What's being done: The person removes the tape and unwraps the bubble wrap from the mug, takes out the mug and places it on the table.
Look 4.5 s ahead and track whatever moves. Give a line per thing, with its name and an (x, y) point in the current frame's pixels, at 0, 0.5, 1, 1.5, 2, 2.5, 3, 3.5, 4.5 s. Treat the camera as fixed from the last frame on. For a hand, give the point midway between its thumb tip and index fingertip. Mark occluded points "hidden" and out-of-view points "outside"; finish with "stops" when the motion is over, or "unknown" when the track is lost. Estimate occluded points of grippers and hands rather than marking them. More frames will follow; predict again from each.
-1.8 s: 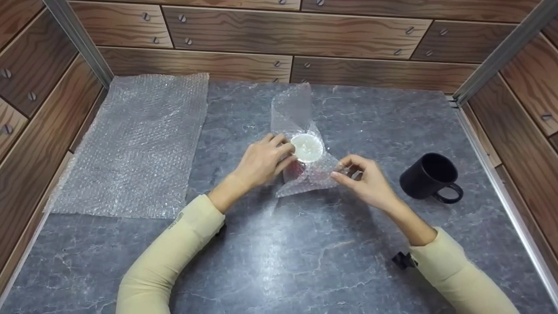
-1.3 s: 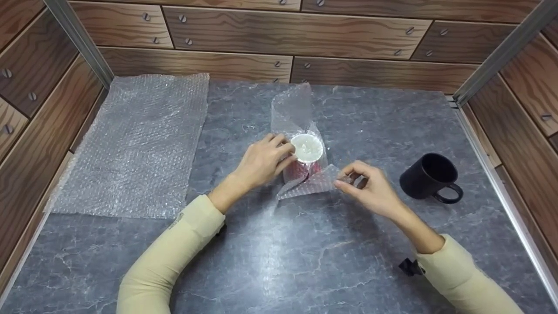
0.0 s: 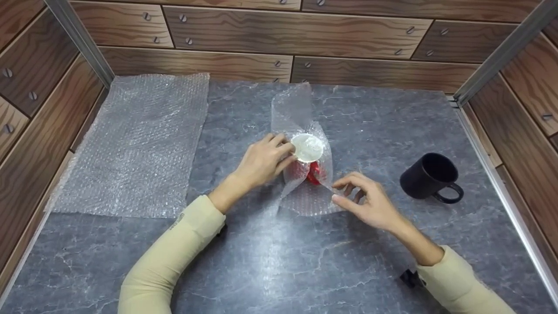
right hand: (338, 197) (335, 202) (333, 211) (330, 217) (330, 216) (334, 207) (333, 197) (336, 187) (339, 176)

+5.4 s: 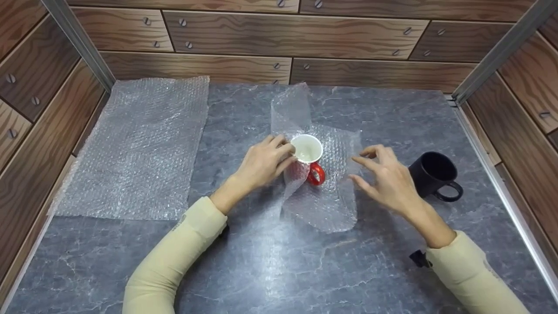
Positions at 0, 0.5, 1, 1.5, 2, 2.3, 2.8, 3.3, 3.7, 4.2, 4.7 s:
right hand: (356, 172) (362, 175) (367, 176) (369, 181) (365, 185) (365, 185) (366, 185) (364, 181) (350, 172) (335, 163) (326, 164)

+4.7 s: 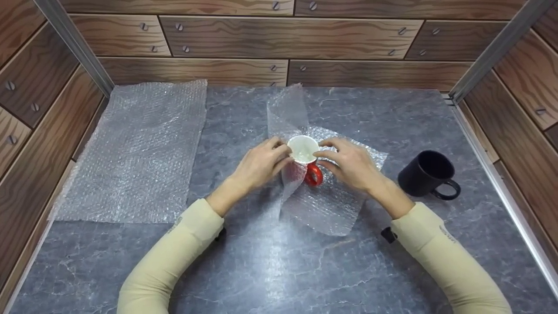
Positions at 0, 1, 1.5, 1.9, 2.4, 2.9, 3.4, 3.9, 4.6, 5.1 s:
left hand: (301, 161) (291, 162) (275, 164) (264, 167) (272, 166) (296, 187) (293, 193) (284, 198) (280, 200) (278, 199)

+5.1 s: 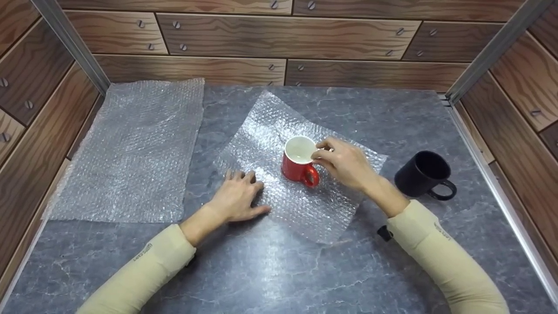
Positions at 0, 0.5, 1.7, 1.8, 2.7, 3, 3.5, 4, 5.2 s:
smaller bubble wrap sheet: (299, 167) (296, 167) (289, 170) (288, 170) (289, 170) (288, 170) (289, 170) (288, 170) (279, 168)
left hand: (275, 199) (270, 196) (260, 192) (260, 192) (260, 191) (260, 191) (261, 191) (261, 192) (254, 189)
right hand: (320, 166) (316, 168) (307, 171) (306, 170) (302, 181) (303, 182) (307, 179) (315, 177) (336, 179)

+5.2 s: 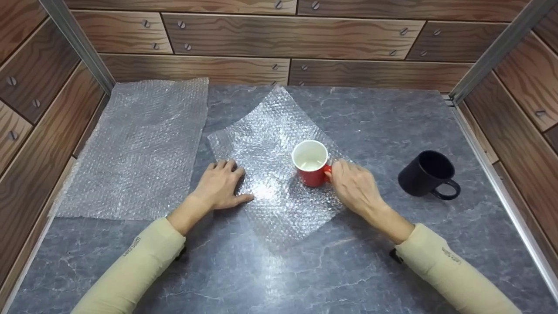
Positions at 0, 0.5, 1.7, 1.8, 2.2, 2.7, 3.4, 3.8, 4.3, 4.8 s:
red mug with white interior: (310, 164) (325, 168) (360, 174) (363, 174) (371, 174) (378, 173) (381, 172) stops
smaller bubble wrap sheet: (282, 167) (276, 168) (276, 169) (276, 169) (277, 167) (276, 167) (273, 163) (266, 157) (261, 151) (256, 146)
left hand: (257, 188) (250, 183) (258, 190) (263, 196) (276, 217) (271, 220) (262, 212) (256, 204) (252, 198) (249, 192)
right hand: (339, 178) (353, 183) (389, 189) (392, 189) (398, 190) (405, 187) (410, 186) (411, 190) (410, 194) (407, 192)

